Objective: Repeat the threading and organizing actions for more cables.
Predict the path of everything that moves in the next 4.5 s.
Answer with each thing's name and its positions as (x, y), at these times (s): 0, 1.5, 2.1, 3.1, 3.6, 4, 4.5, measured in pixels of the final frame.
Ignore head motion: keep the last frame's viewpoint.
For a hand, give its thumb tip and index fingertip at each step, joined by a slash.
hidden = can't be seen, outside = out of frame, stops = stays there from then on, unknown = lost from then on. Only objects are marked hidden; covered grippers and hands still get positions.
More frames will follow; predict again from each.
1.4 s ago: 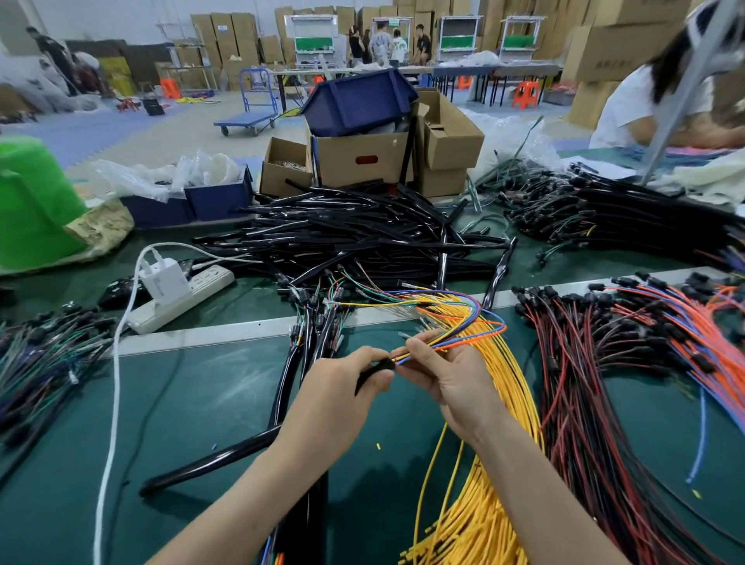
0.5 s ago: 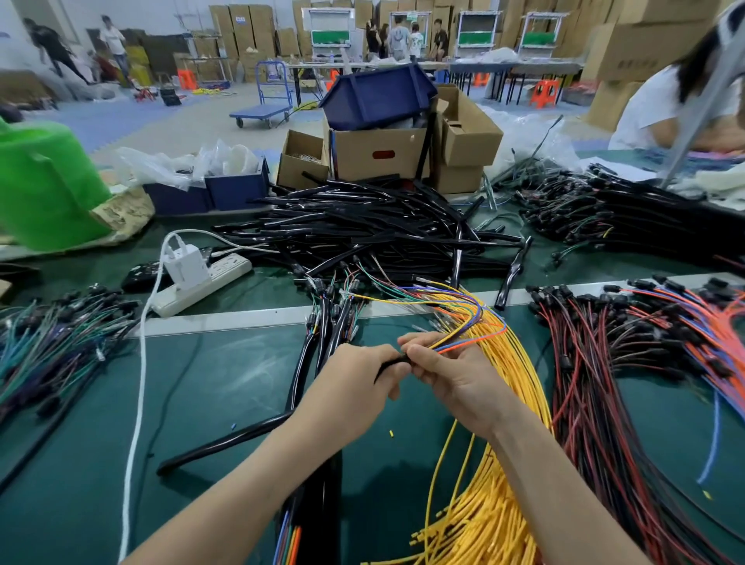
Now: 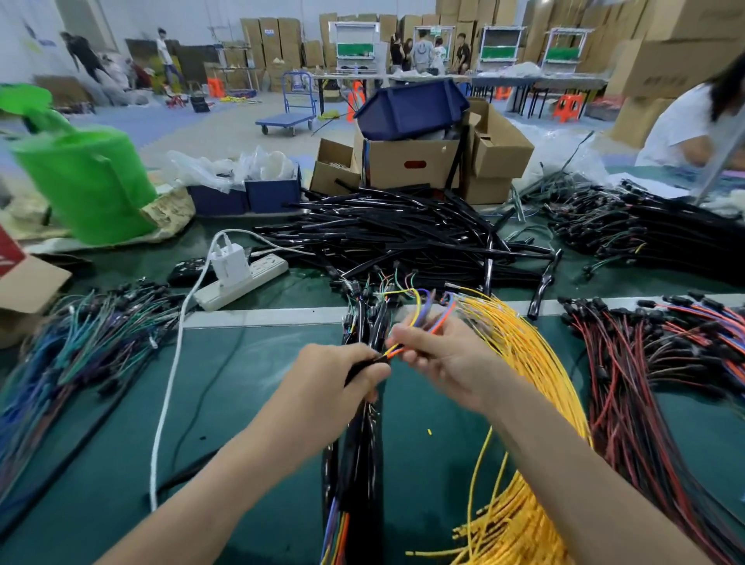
black cable sleeve: (200, 466) (183, 471) (212, 451) (214, 459) (204, 464) (209, 465) (221, 466)
multicolored wire bundle with connectors: (417, 326) (419, 316) (419, 321) (422, 341) (415, 356) (436, 349) (449, 354)
left hand: (381, 363)/(384, 378) (367, 360)/(346, 380) (379, 358)/(363, 375) (387, 368)/(369, 390) (384, 373)/(356, 396) (390, 369)/(393, 383) (392, 375)/(404, 380)
right hand: (393, 328)/(399, 336) (390, 319)/(386, 329) (389, 337)/(388, 335) (406, 343)/(392, 340) (418, 346)/(412, 350) (392, 367)/(406, 359) (408, 366)/(423, 362)

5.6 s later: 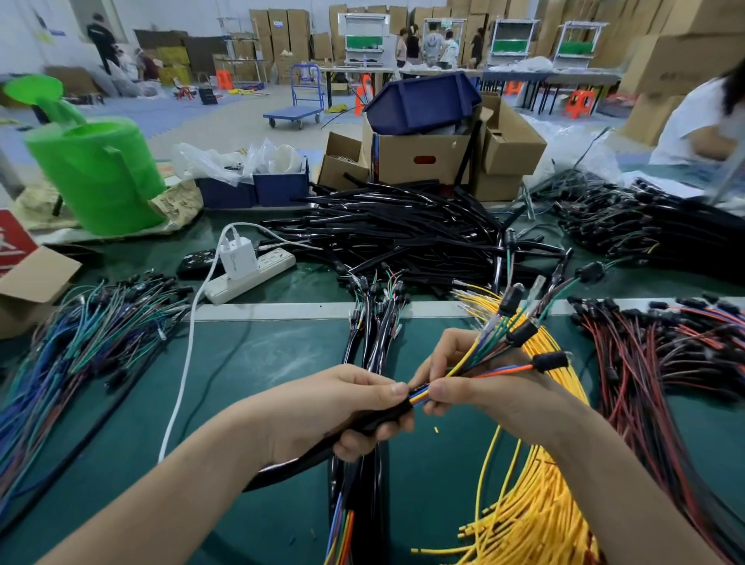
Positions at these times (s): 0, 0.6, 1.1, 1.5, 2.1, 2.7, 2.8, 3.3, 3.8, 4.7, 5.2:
black cable sleeve: (305, 460) (313, 472) (283, 469) (286, 476) (180, 488) (198, 471) (203, 472) (229, 471) (448, 414) (408, 387) (337, 382)
multicolored wire bundle with connectors: (466, 365) (464, 373) (444, 376) (462, 360) (460, 379) (461, 380) (461, 381) (471, 386) (555, 324) (494, 264) (373, 296)
left hand: (416, 392)/(412, 430) (415, 399)/(425, 432) (400, 392)/(399, 427) (418, 394)/(407, 428) (428, 401)/(420, 439) (432, 392)/(432, 434) (435, 391)/(436, 433) (444, 395)/(451, 408) (434, 409)/(432, 382) (331, 436)/(327, 450) (341, 486)/(336, 487)
right hand: (424, 387)/(431, 377) (422, 399)/(433, 394) (456, 356)/(458, 359) (444, 374)/(429, 369) (442, 356)/(450, 371) (500, 324)/(470, 339) (507, 321)/(466, 338) (508, 332)/(453, 326) (541, 318)/(519, 333) (504, 255)/(480, 295) (363, 350)/(391, 305)

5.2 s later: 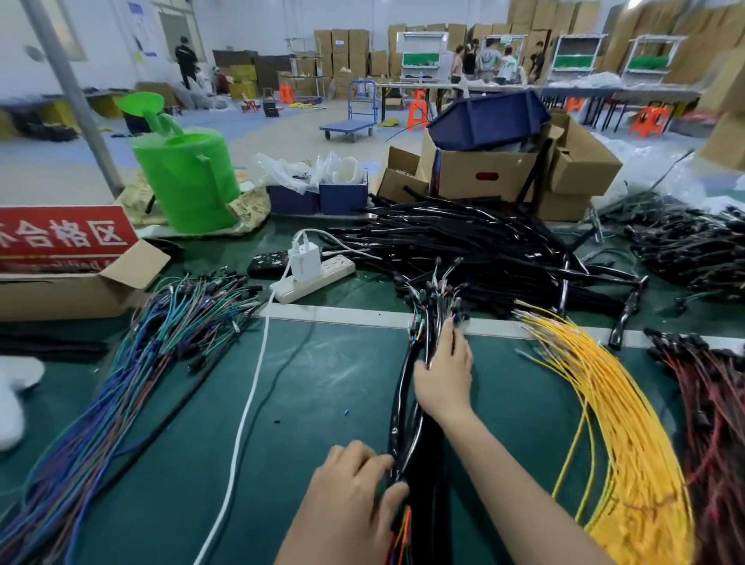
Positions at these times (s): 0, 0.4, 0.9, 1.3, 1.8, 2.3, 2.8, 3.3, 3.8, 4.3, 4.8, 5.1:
blue, green and purple wire bundle: hidden hidden hidden (146, 337) (121, 255) (386, 369) (446, 339) (450, 364) (451, 374) stops
yellow wire: hidden hidden hidden hidden hidden hidden hidden hidden (586, 428) (489, 402) (462, 386) (459, 386)
left hand: (408, 494)/(398, 495) (190, 364)/(178, 350) (184, 358)/(182, 358) (152, 336)/(150, 336) (114, 242)/(140, 259) (360, 377)/(384, 385) (428, 436)/(450, 456) (454, 435)/(474, 424) (455, 444)/(476, 451) (455, 443)/(480, 451) (454, 447)/(477, 448) (451, 445)/(464, 451)
right hand: (421, 361)/(452, 319) (369, 370)/(386, 338) (369, 372)/(386, 344) (371, 372)/(387, 346) (372, 372)/(387, 348) (418, 322)/(403, 331) (499, 210)/(483, 219) (559, 407)/(604, 426) (576, 346)/(571, 366) (499, 330)/(490, 336) (476, 326)/(465, 320) (654, 369)/(664, 378)

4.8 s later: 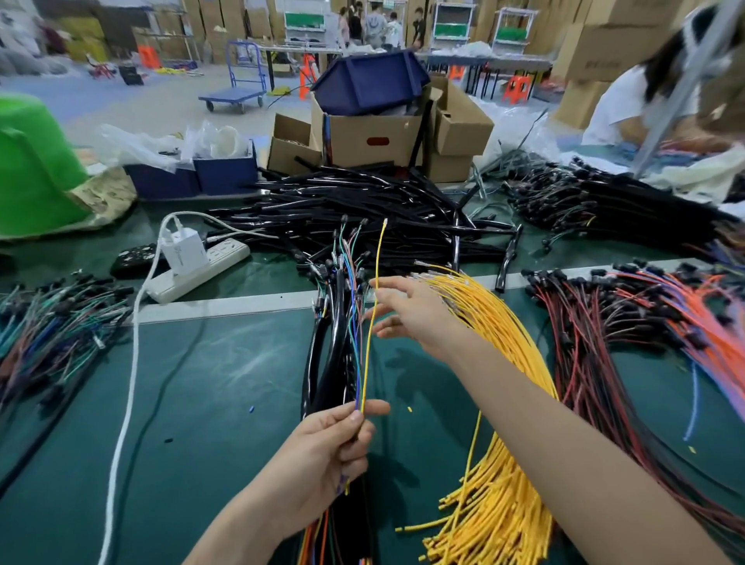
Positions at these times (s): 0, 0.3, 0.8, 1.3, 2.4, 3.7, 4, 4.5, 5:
yellow wire: (368, 355) (365, 356) (369, 355) (369, 353) (355, 355) (378, 407) (370, 395) (362, 380) (369, 367)
red and black wire pair with connector: hidden hidden (583, 351) (671, 193) (389, 302) (375, 355) (372, 359) (366, 362) (371, 351)
left hand: (366, 417)/(389, 412) (364, 416)/(376, 418) (365, 418)/(379, 423) (366, 416)/(380, 419) (365, 409)/(375, 413) (376, 425)/(396, 427) (372, 414)/(398, 414) (367, 423)/(383, 409) (366, 431)/(387, 415)
right hand: (378, 293)/(367, 288) (531, 304)/(539, 310) (580, 300)/(580, 304) (666, 194)/(658, 200) (396, 226)/(402, 235) (359, 356)/(366, 358) (353, 371)/(365, 365) (369, 347)/(377, 365) (689, 341)/(688, 328)

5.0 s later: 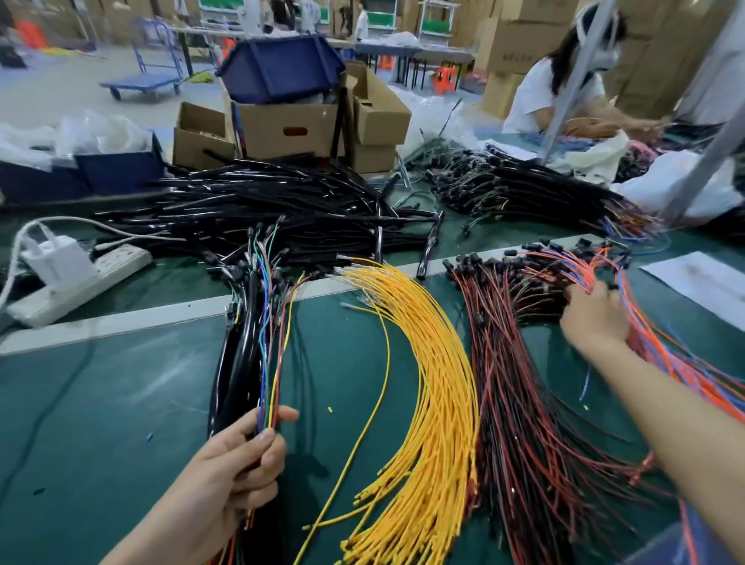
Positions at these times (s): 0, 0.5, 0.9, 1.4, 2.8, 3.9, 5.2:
blue, green and purple wire bundle: (264, 355) (268, 357) (260, 352) (252, 358) (290, 334) (299, 341) (314, 353)
yellow wire: (278, 373) (282, 369) (275, 363) (260, 382) (308, 331) (318, 333) (330, 343)
red and black wire pair with connector: (279, 355) (283, 353) (274, 352) (263, 363) hidden (326, 322) (344, 340)
orange and blue wire pair with connector: hidden (633, 362) (662, 169) (306, 359) (340, 343) (350, 349) (361, 350)
left hand: (276, 442)/(301, 420) (275, 441)/(304, 424) (273, 424)/(297, 420) (271, 421)/(282, 429) (240, 406)/(226, 425) (194, 374)/(202, 346) (225, 424)/(213, 422)
right hand: (581, 309)/(580, 298) (609, 307)/(613, 305) (665, 186)/(658, 184) (299, 274)/(303, 281) (166, 423)/(160, 349) (236, 386)/(223, 357) (239, 422)/(224, 409)

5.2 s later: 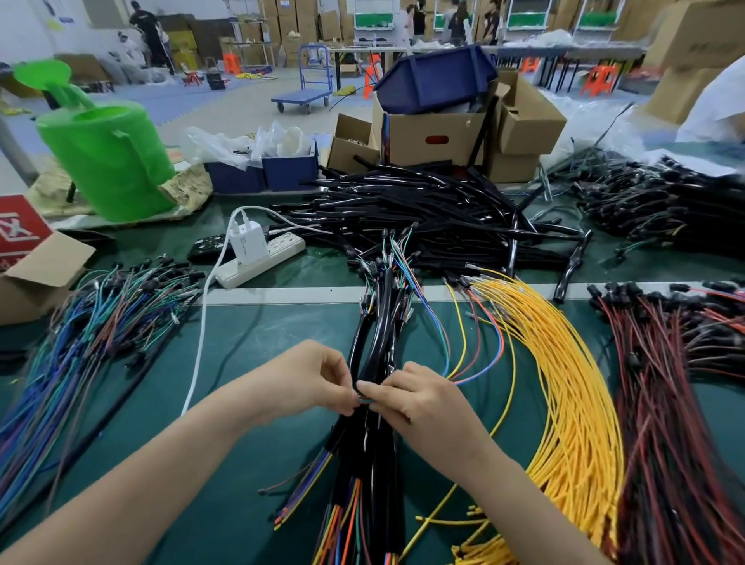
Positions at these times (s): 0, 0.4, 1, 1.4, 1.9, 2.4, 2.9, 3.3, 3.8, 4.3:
blue, green and purple wire bundle: (446, 355) (463, 347) (459, 348) (458, 349) (452, 337) (443, 334) (443, 339) (448, 340) (448, 344) (452, 345)
yellow wire: (463, 350) (482, 353) (485, 354) (484, 355) (483, 348) (480, 335) (477, 336) (479, 339) (478, 344) (481, 347)
red and black wire pair with connector: (478, 350) (494, 353) (501, 354) (498, 355) (497, 356) (495, 341) (494, 341) (495, 344) (493, 352) (495, 355)
orange and blue wire pair with connector: (495, 363) (513, 374) (518, 370) (514, 371) (517, 372) (520, 367) (518, 368) stops
black cable sleeve: hidden hidden (355, 261) (344, 244) (239, 267) (195, 439) (191, 442) (189, 442) (183, 435) (378, 390)
left hand: (359, 401)/(350, 395) (377, 378)/(386, 376) (350, 270)/(348, 255) (332, 245)/(332, 246) (340, 143)/(364, 158) (379, 372)/(396, 371) (379, 375)/(397, 371) (383, 375)/(403, 368) (386, 392)/(404, 394) (384, 395)/(398, 405)
right hand: (372, 402)/(361, 387) (385, 389)/(383, 372) (390, 374)/(395, 381) (388, 380)/(397, 384) (403, 367)/(404, 369) (411, 366)/(400, 358) (414, 365)/(404, 362) (413, 368)/(401, 367) (406, 385)/(394, 382) (403, 392)/(399, 387)

